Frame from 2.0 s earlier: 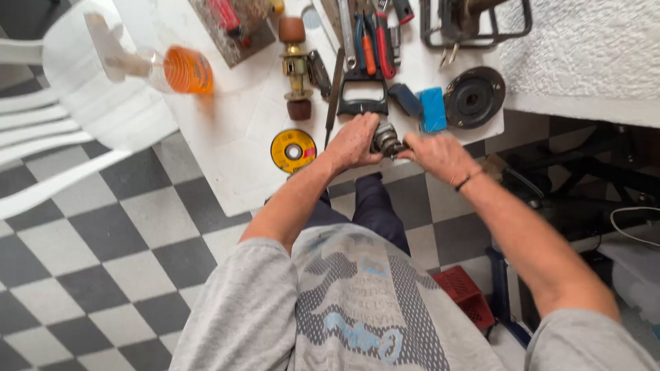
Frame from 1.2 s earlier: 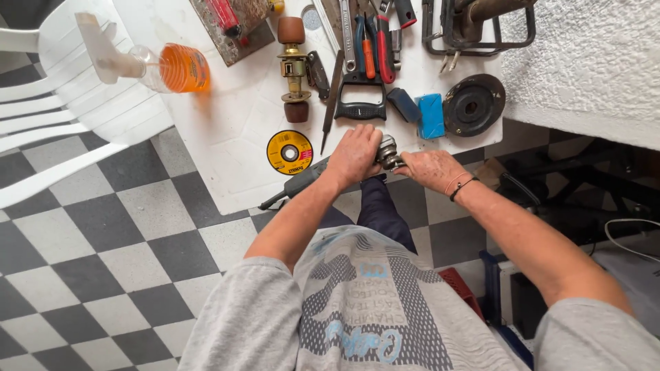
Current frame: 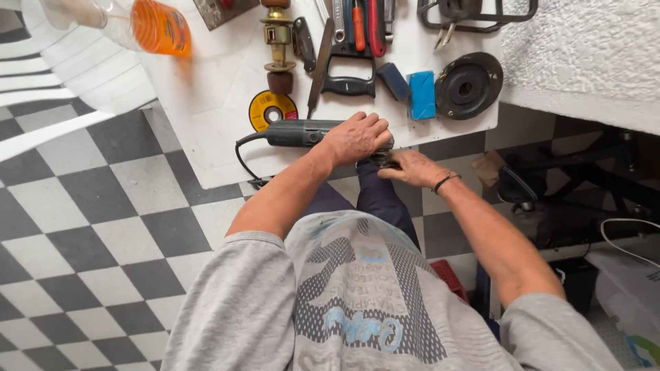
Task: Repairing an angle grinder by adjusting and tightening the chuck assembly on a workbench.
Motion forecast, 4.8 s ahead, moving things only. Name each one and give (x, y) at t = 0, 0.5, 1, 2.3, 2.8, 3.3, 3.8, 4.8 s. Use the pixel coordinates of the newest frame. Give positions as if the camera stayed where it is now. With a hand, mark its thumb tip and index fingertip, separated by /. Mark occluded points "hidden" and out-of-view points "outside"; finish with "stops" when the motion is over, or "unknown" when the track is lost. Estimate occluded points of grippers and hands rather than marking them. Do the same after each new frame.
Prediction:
thin metal grinder spanner: (395, 165) (390, 163) (391, 161) (396, 153) (394, 154) (400, 145) stops
left hand: (373, 139)/(380, 135) (375, 140)/(380, 138) (367, 150)/(385, 124) (369, 144)/(378, 120) (377, 137)/(379, 120) (377, 131)/(378, 114) stops
right hand: (374, 172)/(388, 167) (378, 172)/(396, 163) (389, 163)/(394, 166) (393, 154)/(402, 155) (397, 157)/(403, 158) (401, 148)/(410, 149) (399, 147)/(408, 148) (399, 142)/(410, 142)

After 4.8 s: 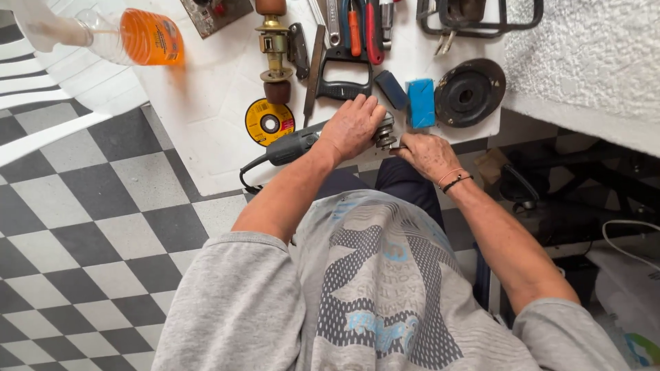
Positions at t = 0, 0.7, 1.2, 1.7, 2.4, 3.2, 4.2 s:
dark grey angle grinder: (325, 137) (340, 152) stops
thin metal grinder spanner: (399, 147) (409, 172) (407, 162) (407, 160) (408, 161) (405, 161) (400, 166)
left hand: (371, 140)/(376, 117) (384, 170)/(394, 139) (384, 157)/(388, 136) (382, 153)/(388, 139) (387, 154)/(390, 137) (386, 164)/(387, 133) (385, 158)/(385, 137)
right hand: (395, 149)/(406, 149) (403, 177)/(412, 170) (402, 166)/(414, 167) (401, 164)/(419, 165) (402, 161)/(415, 170) (400, 163)/(406, 169) (396, 166)/(404, 178)

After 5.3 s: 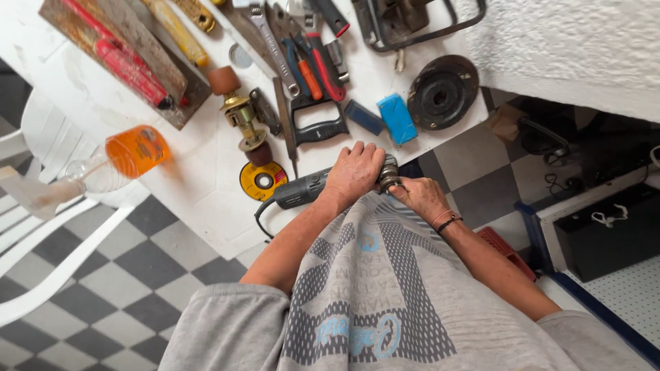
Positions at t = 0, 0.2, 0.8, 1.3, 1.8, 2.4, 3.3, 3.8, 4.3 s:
dark grey angle grinder: (330, 182) (332, 182) (337, 185) (338, 182) (331, 170) (335, 170) (319, 184) stops
thin metal grinder spanner: (398, 184) hidden hidden hidden hidden hidden (384, 170) (384, 169) (384, 164)
left hand: (374, 185)/(375, 161) (377, 188)/(377, 159) (359, 190)/(357, 150) (363, 188)/(354, 147) (353, 175)/(334, 133) (355, 175)/(335, 131) (365, 158)/(355, 146) (372, 148)/(356, 145) (370, 144)/(354, 147)
right hand: (388, 188)/(404, 193) (390, 184)/(406, 190) (389, 178)/(410, 182) (387, 168)/(410, 170) (374, 140)/(382, 163) (371, 143)/(383, 151) (372, 177)/(395, 171) (369, 175)/(395, 170) (370, 171)/(390, 162)

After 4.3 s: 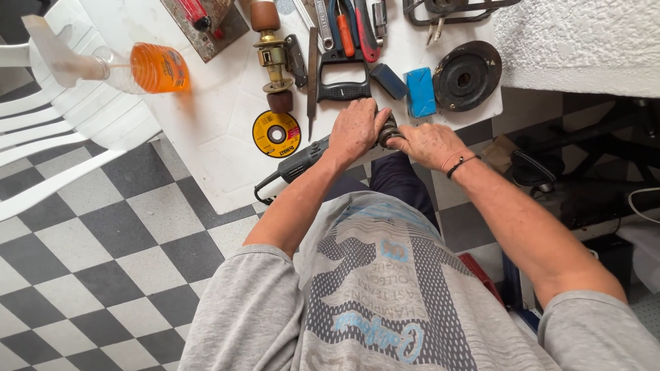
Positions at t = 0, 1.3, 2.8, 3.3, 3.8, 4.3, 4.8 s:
left hand: (391, 113)/(372, 117) (381, 136)/(375, 118) (375, 154)/(368, 119) (375, 152)/(369, 118) (379, 150)/(372, 120) (378, 152)/(374, 124) (377, 156)/(378, 122)
right hand: (386, 137)/(403, 139) (391, 147)/(405, 145) (386, 139)/(398, 149) (385, 139)/(396, 150) (387, 142)/(396, 146) (384, 150)/(391, 151) (393, 144)/(401, 152)

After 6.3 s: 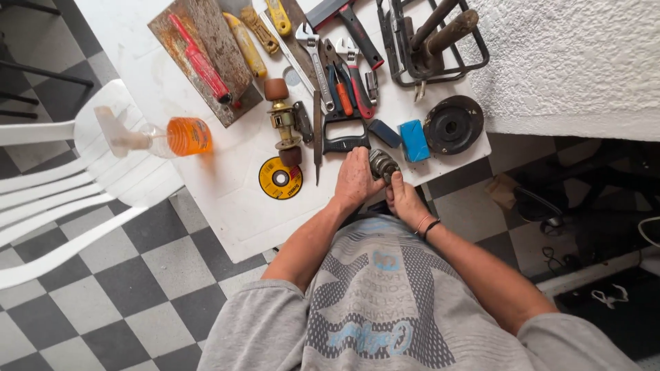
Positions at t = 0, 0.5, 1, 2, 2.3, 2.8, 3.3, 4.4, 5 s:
thin metal grinder spanner: (390, 182) (401, 165) (403, 173) (402, 176) (402, 175) (402, 167) (402, 170) (421, 161) (420, 158)
left hand: (386, 181)/(367, 161) (388, 183)/(368, 161) (388, 186)/(373, 161) (386, 187)/(374, 161) (385, 189)/(374, 160) (387, 184)/(370, 160) (386, 183)/(371, 158) (398, 182)/(371, 159) (399, 184)/(371, 160)
right hand: (397, 172)/(390, 201) (393, 173)/(416, 163) (396, 176)/(415, 180) (394, 175)/(414, 185) (393, 176)/(412, 183) (395, 174)/(417, 167) (392, 174)/(413, 173) (419, 162)/(431, 151) (428, 140)/(423, 148)

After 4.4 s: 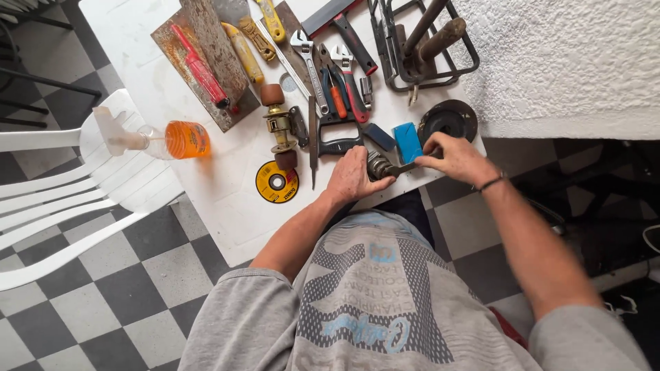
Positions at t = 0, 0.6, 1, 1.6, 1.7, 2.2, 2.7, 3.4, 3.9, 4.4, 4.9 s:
dark grey angle grinder: (348, 188) (349, 190) (350, 191) (339, 201) (337, 204) (330, 210) (333, 208) (331, 202) (315, 214) (303, 221) (303, 217)
thin metal grinder spanner: (415, 163) (415, 161) (416, 156) (402, 163) (400, 164) (397, 168) (398, 160) (393, 153) (381, 167) (371, 176) (370, 173)
left hand: (392, 183)/(365, 161) (393, 186)/(365, 162) (394, 186)/(364, 163) (374, 197)/(354, 171) (371, 199)/(351, 175) (364, 201)/(345, 181) (367, 202)/(345, 181) (361, 193)/(341, 176) (342, 207)/(326, 192) (331, 218)/(316, 202) (330, 216)/(315, 198)
right hand: (412, 163)/(425, 153) (423, 143)/(418, 151) (425, 140)/(416, 146) (411, 141)/(393, 156) (411, 144)/(390, 158) (406, 154)/(402, 160) (398, 150)/(399, 159) (405, 144)/(387, 154) (386, 160)/(370, 167) (370, 172)/(363, 176) (371, 166)/(359, 178)

